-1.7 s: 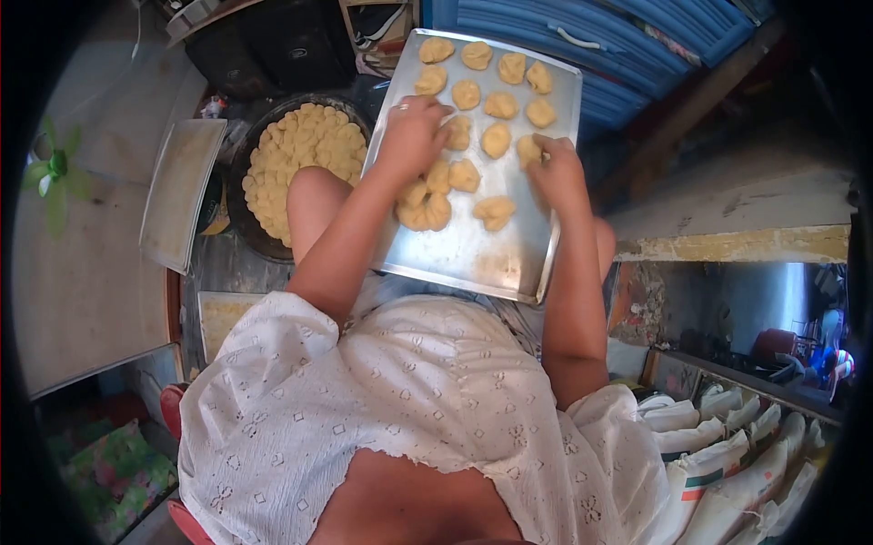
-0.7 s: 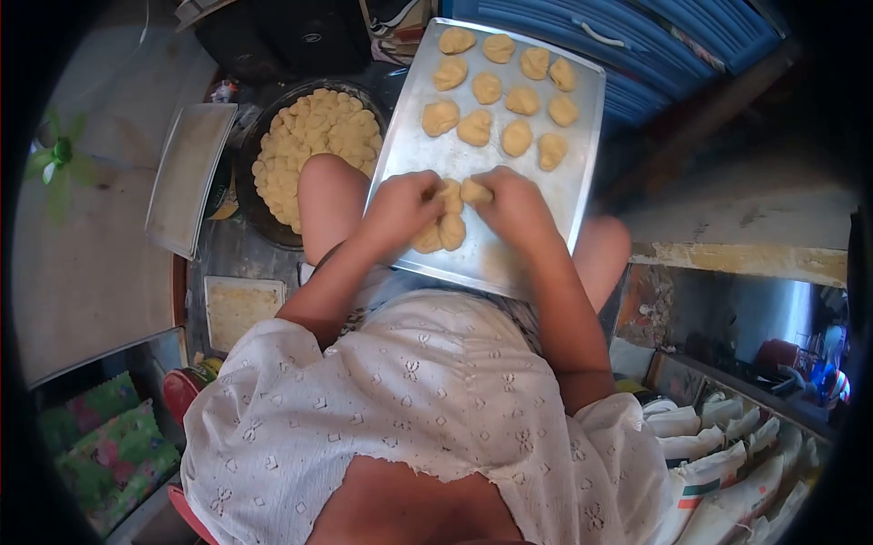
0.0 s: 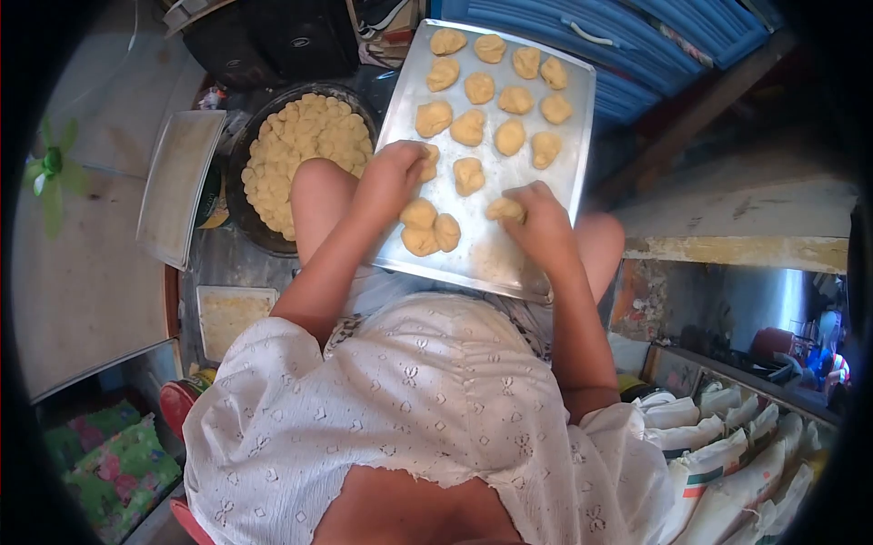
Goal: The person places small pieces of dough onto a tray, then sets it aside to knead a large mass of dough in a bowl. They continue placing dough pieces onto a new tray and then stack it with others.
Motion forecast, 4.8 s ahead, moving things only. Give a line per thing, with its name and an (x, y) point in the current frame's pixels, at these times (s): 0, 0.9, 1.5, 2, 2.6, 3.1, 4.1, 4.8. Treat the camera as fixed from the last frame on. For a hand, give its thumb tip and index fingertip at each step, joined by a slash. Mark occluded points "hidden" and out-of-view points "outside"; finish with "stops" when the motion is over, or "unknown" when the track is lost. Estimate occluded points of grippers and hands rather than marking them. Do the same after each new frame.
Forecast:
dough piece: (505, 208) (509, 173) (512, 182) (513, 197) stops
dough piece: (417, 214) (417, 214) (417, 214) (417, 214) (395, 215) (396, 217) hidden (406, 217)
dough piece: (446, 232) (446, 232) hidden hidden (447, 221) (429, 221) hidden hidden
left hand: (420, 163)/(421, 154) (465, 185)/(471, 172) (482, 194)/(493, 175) (502, 221)/(510, 207) (405, 221)/(399, 210) (415, 226)/(411, 206) (256, 197)/(253, 196) (141, 357)/(144, 355)
right hand: (507, 217)/(510, 189) (498, 196)/(494, 178) (537, 211)/(547, 194) (538, 202)/(545, 185) (455, 232)/(460, 212) (447, 230)/(447, 217) (217, 192)/(213, 171) (292, 231)/(290, 214)

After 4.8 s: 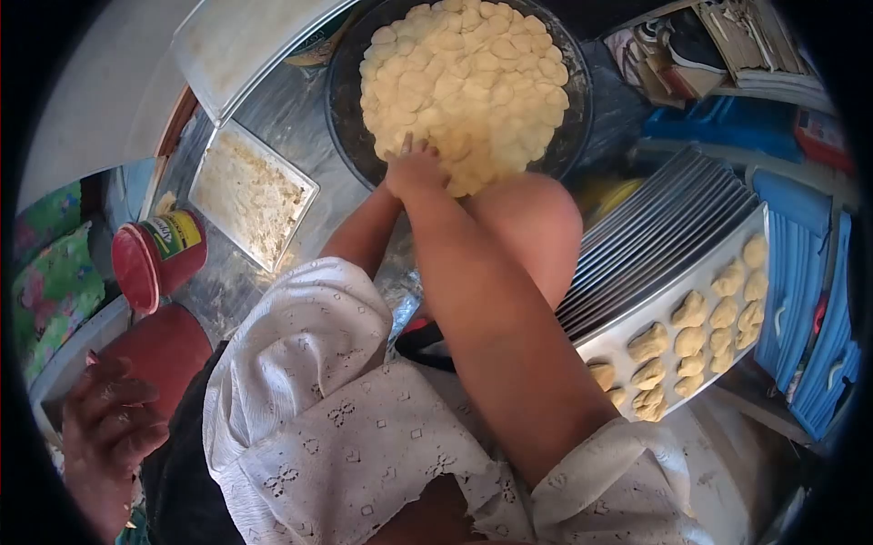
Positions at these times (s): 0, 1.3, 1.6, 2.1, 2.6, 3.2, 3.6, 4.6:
dough piece: hidden (377, 154) (493, 240) (625, 443) (611, 412) (598, 411) stops
dough piece: hidden (390, 159) (587, 302) (638, 463) (615, 450) stops
left hand: (145, 444)/(146, 433) (368, 158)/(375, 138) (494, 265)/(509, 218) (608, 460)/(638, 452) (590, 430)/(603, 424) (636, 415)/(640, 411) (619, 426)/(628, 423) (620, 398)/(656, 387)
right hand: (401, 163)/(410, 136) (372, 183)/(394, 133) (560, 298)/(545, 223) (629, 449)/(651, 442) (609, 438)/(619, 432) (644, 420)/(665, 411) (608, 438)/(635, 427) unknown

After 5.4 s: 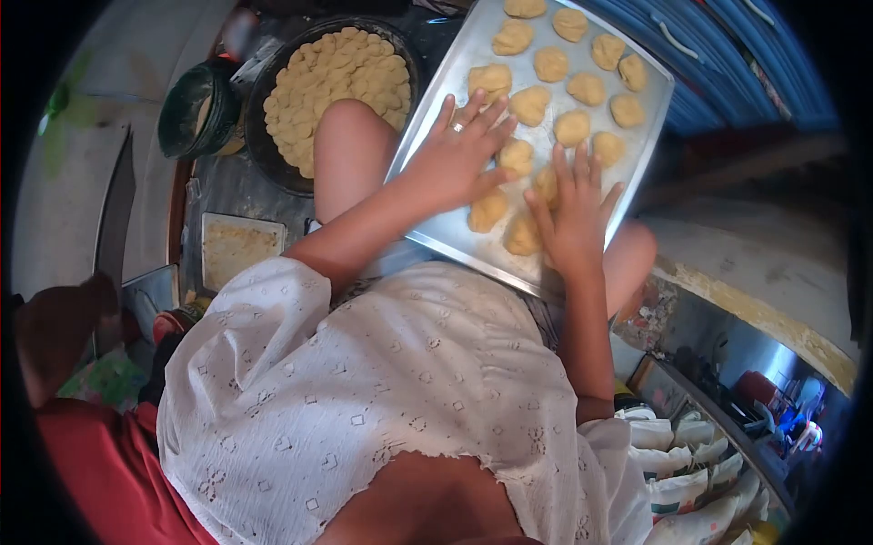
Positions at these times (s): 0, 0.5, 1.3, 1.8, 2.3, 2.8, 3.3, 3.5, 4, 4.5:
metal baking tray: (113, 232) (113, 232) (113, 232) (113, 232) (113, 232) (113, 232) (113, 232) (113, 232) (168, 337) (173, 337)
stack of empty baking trays: (115, 232) (115, 232) (115, 232) (115, 232) (115, 232) (115, 232) (115, 232) (115, 232) (171, 337) (178, 337)
left hand: (512, 176)/(515, 120) (503, 157)/(510, 108) (471, 145)/(476, 114) (485, 120)/(471, 83) (522, 122)/(510, 70) (556, 110)/(553, 61) (312, 95)/(314, 66) (220, 194)/(222, 182) (191, 341)/(200, 324) (205, 328)/(206, 319)

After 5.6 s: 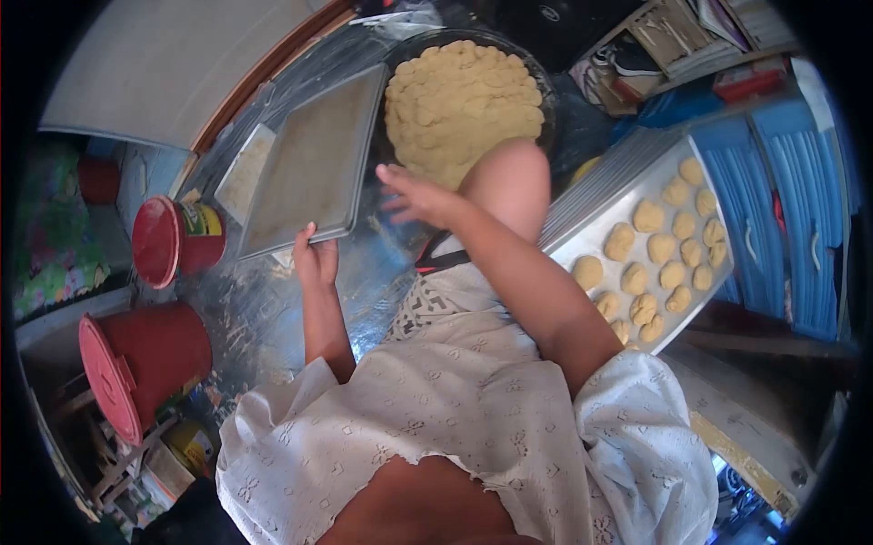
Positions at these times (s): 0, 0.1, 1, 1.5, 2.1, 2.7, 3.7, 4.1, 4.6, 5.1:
metal baking tray: (314, 163) (340, 143) (572, 78) (568, 85) (558, 80) (552, 22) (651, 286) (647, 282) (671, 301) (655, 281)
stack of empty baking trays: (316, 166) (343, 146) (566, 76) (562, 84) stops
left hand: (310, 225)/(306, 209) (333, 208)/(331, 187) (584, 90)/(584, 87) (571, 83)/(573, 93) (526, 44)/(525, 52) (429, 46)/(422, 23) (579, 254)/(579, 236) (565, 261)/(555, 245) (672, 255)/(686, 219) (655, 267)/(665, 217)
right hand: (378, 168)/(387, 175) (391, 152)/(387, 161) (705, 367)/(703, 324) (694, 336)/(687, 308) (691, 361)/(696, 334) (659, 307)/(651, 248) (668, 333)/(678, 328) (674, 335)/(691, 335) (733, 337)/(760, 344) (687, 294)/(711, 290)

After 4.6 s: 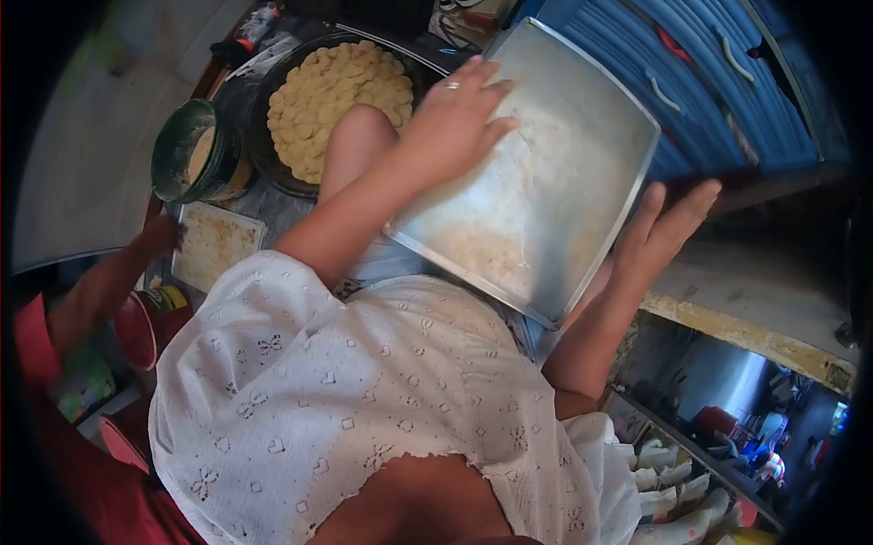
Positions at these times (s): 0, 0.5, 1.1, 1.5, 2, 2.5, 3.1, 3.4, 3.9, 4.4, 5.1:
metal baking tray: (532, 174) (536, 170) (517, 169) (509, 157) (481, 76) stops
left hand: (510, 126)/(506, 83) (524, 154)/(514, 102) (433, 112)/(459, 140) (453, 125)/(447, 122) (454, 130)/(457, 110) (454, 106)/(461, 95) (303, 131)/(301, 134) (314, 127)/(295, 119) (329, 154)/(325, 140) (358, 147)/(342, 136) (374, 148)/(361, 126)
right hand: (651, 181)/(702, 179) (592, 169)/(625, 154) (615, 211)/(596, 213) (616, 193)/(660, 188) (565, 124)/(602, 101) (511, 97)/(548, 75) (426, 34)/outside (336, 87)/(344, 72) (395, 132)/(399, 103) (396, 122)/(403, 81) (385, 130)/(396, 103)

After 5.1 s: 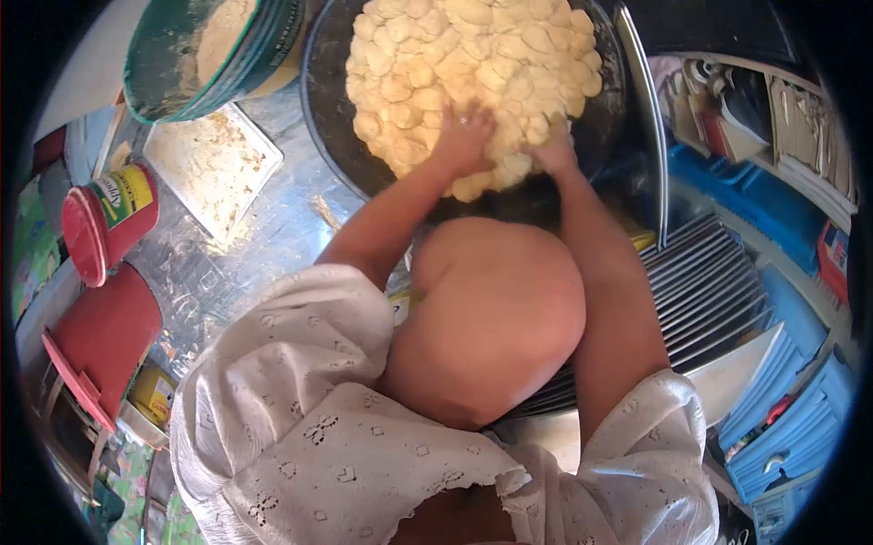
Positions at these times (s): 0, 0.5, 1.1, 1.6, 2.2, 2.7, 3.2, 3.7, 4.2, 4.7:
metal baking tray: (682, 381) (682, 381) (682, 381) (682, 381) (682, 381) (682, 381) (682, 381) (682, 381) (627, 385) (623, 376)
clump of dough pieces: (505, 150) (493, 160) (502, 157) (500, 157) (496, 162) (509, 157) (736, 402) (647, 452) (642, 407) (642, 407)
left hand: (488, 160)/(494, 119) (473, 201)/(476, 157) (478, 195)/(490, 168) (476, 194)/(486, 148) (477, 190)/(497, 148) (495, 159)/(497, 132) (747, 400)/(792, 297) (623, 449)/(670, 429) (638, 361)/(624, 336) (604, 284)/(565, 256)
right hand: (516, 145)/(551, 115) (506, 174)/(525, 136) (508, 174)/(521, 132) (512, 181)/(524, 132) (510, 199)/(509, 149) (513, 168)/(503, 143) (706, 401)/(766, 309) (611, 448)/(667, 438) (622, 438)/(604, 422) (628, 450)/(624, 417)

